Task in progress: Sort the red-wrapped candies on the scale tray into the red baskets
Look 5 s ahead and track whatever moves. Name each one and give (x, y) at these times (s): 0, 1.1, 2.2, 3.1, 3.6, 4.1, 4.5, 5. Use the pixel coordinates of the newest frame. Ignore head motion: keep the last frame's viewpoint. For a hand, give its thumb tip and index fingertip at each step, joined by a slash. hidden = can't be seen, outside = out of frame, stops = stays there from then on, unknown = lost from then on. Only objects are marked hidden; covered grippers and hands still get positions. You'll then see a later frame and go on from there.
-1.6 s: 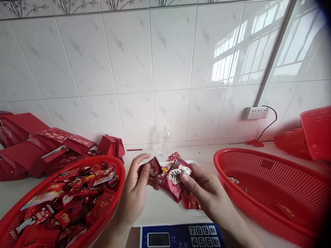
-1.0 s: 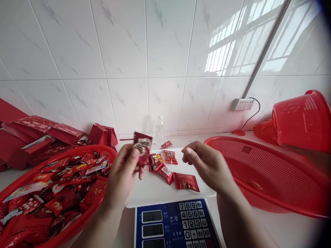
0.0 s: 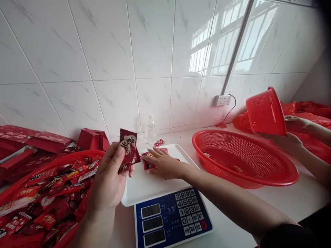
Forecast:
dark red Sweet Sugar candy with white circle: (128, 147) (131, 149) (155, 156) (164, 162) (160, 165) (157, 166) (156, 163) (163, 177)
dark red candy packet: (177, 174) (177, 174) (166, 171) (162, 179) stops
left hand: (125, 145)/(127, 152) (127, 148)/(129, 153) (150, 155)/(151, 156) (162, 164)/(166, 175) (154, 163)/(170, 169) (161, 163)/(165, 166) (155, 168)/(158, 155) (157, 164)/(157, 158)
right hand: (146, 174)/(142, 159) (145, 183)/(137, 168) (172, 162)/(165, 158) (164, 165)/(172, 182) (170, 158)/(169, 184) (166, 163)/(167, 188) (164, 166)/(155, 160) (172, 176)/(167, 161)

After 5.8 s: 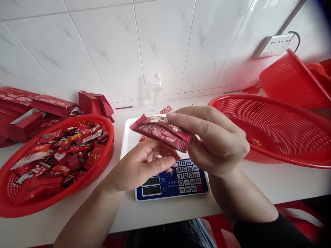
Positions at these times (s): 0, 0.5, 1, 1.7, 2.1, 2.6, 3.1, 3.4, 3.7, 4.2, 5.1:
dark red Sweet Sugar candy with white circle: (160, 132) (156, 139) (154, 132) (162, 148) (156, 148) (150, 142) (107, 114) (98, 120) (103, 128) (103, 129) (100, 130)
dark red candy packet: (153, 154) (153, 154) (153, 154) (153, 154) (153, 154) (153, 154) (166, 142) (168, 137) (170, 136) (222, 103) hidden
red candy with yellow label: (146, 137) (146, 137) (146, 137) (146, 137) (146, 137) (146, 137) (146, 137) (146, 137) (146, 137) (146, 137) (143, 151)
small crimson candy: (170, 121) (170, 121) (170, 121) (170, 121) (170, 121) (170, 121) (170, 121) (170, 121) (170, 121) (170, 121) (161, 124)
left hand: (176, 159)/(180, 159) (141, 142)/(158, 146) (159, 135)/(164, 134) (153, 145)/(154, 165) (137, 131)/(161, 154) (142, 136)/(156, 141) (96, 101)/(108, 111) (82, 105)/(99, 116) (80, 111)/(98, 126) (81, 113)/(95, 125) (74, 115)/(93, 130)
right hand: (179, 130)/(164, 120) (175, 132)/(156, 131) (161, 133)/(162, 138) (151, 157)/(180, 168) (152, 155)/(173, 166) (163, 153)/(153, 166) (167, 146)/(159, 138) (171, 141)/(164, 136) (176, 138)/(168, 134) (225, 107)/(218, 102) (142, 148)/(141, 131)

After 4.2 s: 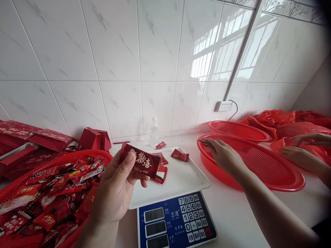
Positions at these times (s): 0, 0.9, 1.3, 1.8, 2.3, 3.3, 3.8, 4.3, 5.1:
dark red Sweet Sugar candy with white circle: (141, 161) (140, 162) (142, 163) (146, 162) (165, 175) (180, 179) stops
dark red candy packet: (206, 143) (221, 158) (221, 158) hidden hidden hidden hidden hidden hidden
red candy with yellow label: (160, 174) (157, 183) (161, 180) (202, 140) hidden hidden hidden hidden hidden
small red candy with white print: (161, 158) (161, 157) (182, 148) (205, 138) hidden hidden hidden hidden hidden
small crimson candy: (180, 156) (170, 158) (186, 148) (199, 140) hidden hidden hidden hidden hidden
red packet with gold stripes: hidden hidden hidden hidden hidden hidden hidden (82, 163) (175, 157)
shiny pastel candy packet: hidden hidden hidden hidden hidden hidden (86, 162) (82, 145) (166, 134)
red and white double-happiness candy: hidden hidden hidden hidden hidden hidden (73, 181) (77, 159) (168, 156)
left hand: (137, 151)/(140, 158) (136, 152)/(139, 162) (138, 154)/(141, 164) (142, 153)/(145, 162) (165, 164)/(164, 157) unknown
right hand: (209, 145)/(203, 141) (147, 183)/(144, 165) (153, 174)/(152, 165) (200, 138)/(200, 138) (172, 175)/(167, 181) (178, 157)/(174, 153) (182, 155)/(178, 150) (180, 156)/(175, 153) (182, 146)/(182, 155)

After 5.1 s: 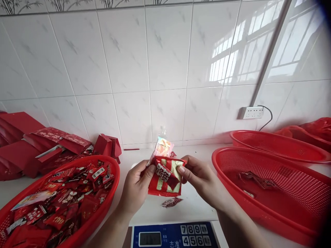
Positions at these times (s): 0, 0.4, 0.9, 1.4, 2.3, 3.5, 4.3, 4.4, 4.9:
red packet with gold stripes: (167, 178) (174, 167) (155, 196) stops
shiny pastel candy packet: (163, 148) (152, 147) (165, 160) (174, 163) (174, 187) stops
red and white double-happiness candy: (165, 173) (153, 163) (163, 180) (165, 183) (171, 171) (170, 172) (164, 182) (165, 183) (165, 185)
orange-red packet with gold lettering: hidden (145, 175) (149, 187) (152, 191) (153, 185) (156, 202) (150, 211) (150, 213) (149, 218)
left hand: (155, 163)/(159, 172) (145, 157)/(146, 167) (155, 168)/(156, 176) (160, 171)/(161, 179) (156, 166)/(159, 170) (164, 177)/(167, 181) (156, 177)/(155, 194) (156, 179)/(157, 195) (154, 180)/(158, 195)
right hand: (177, 165)/(180, 174) (181, 160)/(184, 165) (176, 159)/(173, 149) (182, 156)/(182, 159) (167, 170)/(170, 180) (170, 174)/(167, 174) (173, 180)/(171, 195) (174, 182)/(171, 196) (176, 183)/(172, 201)

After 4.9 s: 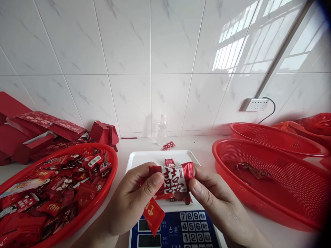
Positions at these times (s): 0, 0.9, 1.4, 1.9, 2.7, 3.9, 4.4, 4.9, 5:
red and white double-happiness candy: (173, 179) (173, 178) (182, 187) (172, 182) (179, 168) (179, 175) stops
orange-red packet with gold lettering: (154, 216) (158, 207) (159, 212) (157, 216) (144, 214) (153, 183) (158, 164) (166, 177) (168, 185)
small red candy with yellow lettering: hidden hidden (151, 180) (151, 173) (152, 162) (178, 171) (182, 159) (180, 156) (179, 155)
left hand: (159, 172)/(163, 189) (172, 182)/(174, 190) (176, 210)/(170, 178) (170, 181)/(163, 193) (147, 163)/(152, 147) (156, 161)/(156, 157) (157, 169)/(157, 151) (159, 170)/(172, 158) (160, 166)/(168, 156)
right hand: (188, 179)/(180, 196) (182, 180)/(178, 187) (190, 186)/(186, 182) (196, 182)/(187, 157) (185, 166)/(180, 163) (181, 167)/(180, 178) (185, 162)/(181, 163) (181, 158)/(179, 156) (182, 158)/(178, 155)

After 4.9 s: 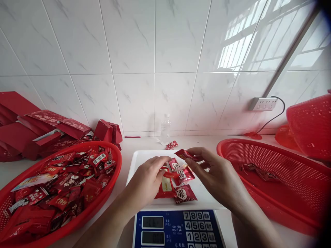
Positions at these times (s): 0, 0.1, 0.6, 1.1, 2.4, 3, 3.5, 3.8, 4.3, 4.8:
dark red Sweet Sugar candy with white circle: (184, 194) (184, 194) (184, 194) (184, 194) (185, 185) (194, 198) (193, 208) (193, 202) (186, 205) (187, 200)
orange-red packet with gold lettering: (171, 176) (173, 184) stops
small red candy with yellow lettering: (184, 155) (184, 155) (172, 165) (141, 147) (139, 162) (158, 189) (162, 199) (164, 206) (154, 192) (157, 196)
left hand: (163, 168)/(176, 157) (164, 165)/(172, 154) (168, 161)/(171, 164) (133, 145)/(135, 141) (133, 150)/(137, 150) (181, 180)/(169, 201) (179, 196)/(173, 211) (198, 212)/(193, 213) (181, 192)/(173, 203) (186, 194)/(180, 207)
right hand: (186, 157)/(183, 155) (186, 157)/(183, 154) (180, 167)/(174, 165) (175, 177)/(169, 167) (191, 188)/(189, 182) (206, 203)/(199, 186) (208, 231)/(189, 217) (202, 221)/(191, 227) (182, 210)/(182, 209) (191, 208)/(192, 217)

